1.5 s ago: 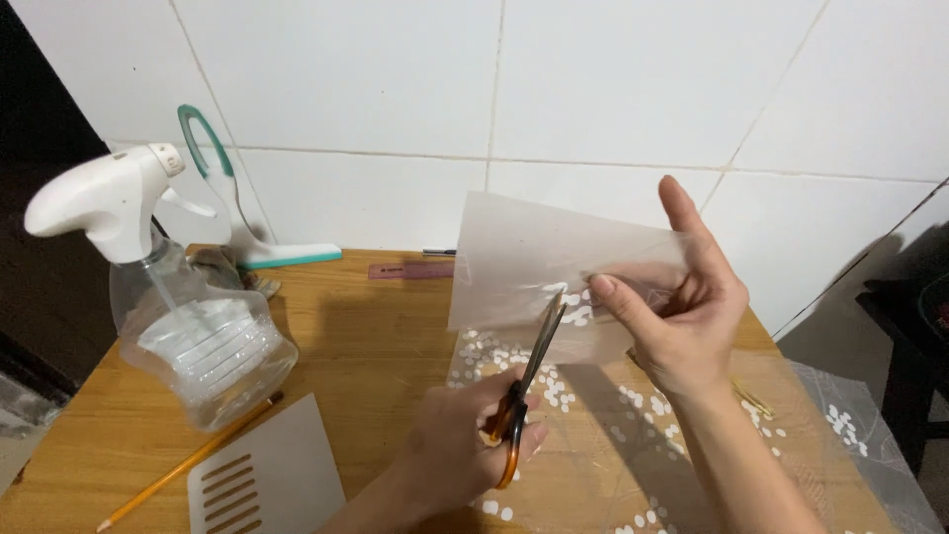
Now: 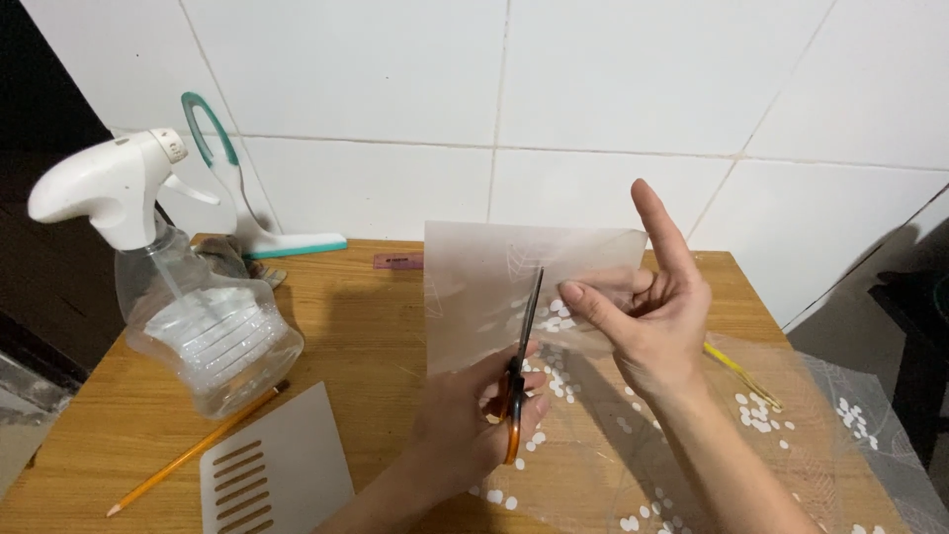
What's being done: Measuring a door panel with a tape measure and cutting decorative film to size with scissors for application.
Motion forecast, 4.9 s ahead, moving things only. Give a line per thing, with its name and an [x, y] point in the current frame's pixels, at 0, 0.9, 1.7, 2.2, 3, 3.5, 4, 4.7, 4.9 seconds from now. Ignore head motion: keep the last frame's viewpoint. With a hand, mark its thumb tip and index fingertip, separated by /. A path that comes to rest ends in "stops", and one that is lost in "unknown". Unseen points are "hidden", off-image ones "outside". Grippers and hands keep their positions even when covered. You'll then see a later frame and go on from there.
orange and black scissors: [517, 365] [513, 358] [513, 357] [531, 379] [513, 365] [509, 358] [508, 357] [442, 317] [446, 325]
frosted decorative film piece: [540, 292] [533, 299] [529, 296] [552, 285] [527, 303] [529, 302] [532, 303] [568, 321] [556, 327]
left hand: [544, 403]/[540, 353] [539, 393]/[537, 356] [535, 395]/[531, 376] [533, 422]/[541, 362] [536, 397]/[535, 375] [533, 389]/[535, 364] [533, 385]/[528, 376] [487, 352]/[482, 298] [482, 361]/[480, 306]
right hand: [566, 293]/[642, 188] [550, 307]/[628, 194] [546, 307]/[621, 198] [584, 298]/[649, 188] [544, 321]/[629, 202] [542, 320]/[626, 202] [535, 320]/[615, 206] [564, 283]/[618, 196] [577, 280]/[590, 204]

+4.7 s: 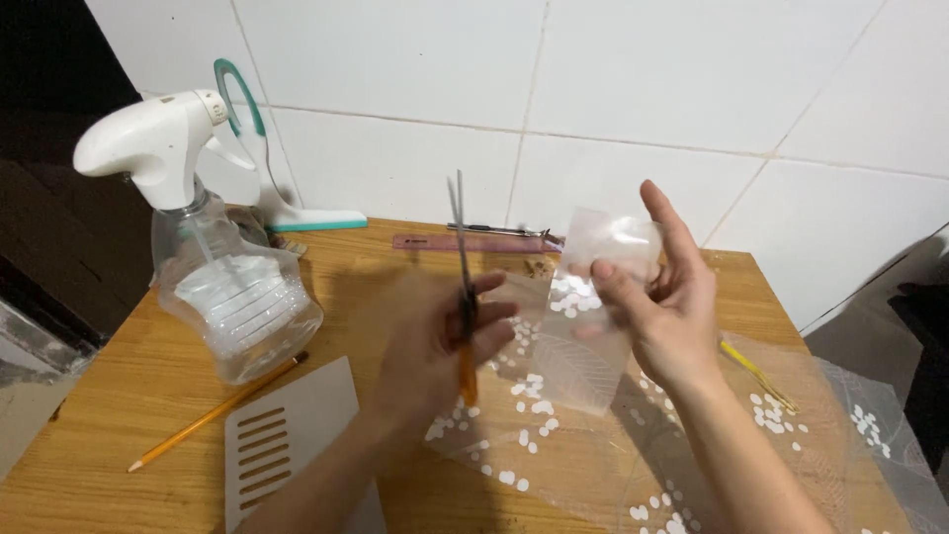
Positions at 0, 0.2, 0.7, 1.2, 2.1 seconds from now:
orange and black scissors: [467, 297] [470, 305] [468, 295] [375, 267] [423, 280]
frosted decorative film piece: [593, 309] [580, 314] [543, 340] [527, 279] [541, 319]
left hand: [512, 333]/[508, 280] [505, 342]/[504, 289] [511, 340]/[500, 290] [460, 289]/[434, 255] [463, 308]/[453, 281]
right hand: [593, 270]/[652, 185] [604, 267]/[622, 193] [553, 303]/[561, 219] [570, 320]/[562, 302] [595, 328]/[580, 288]

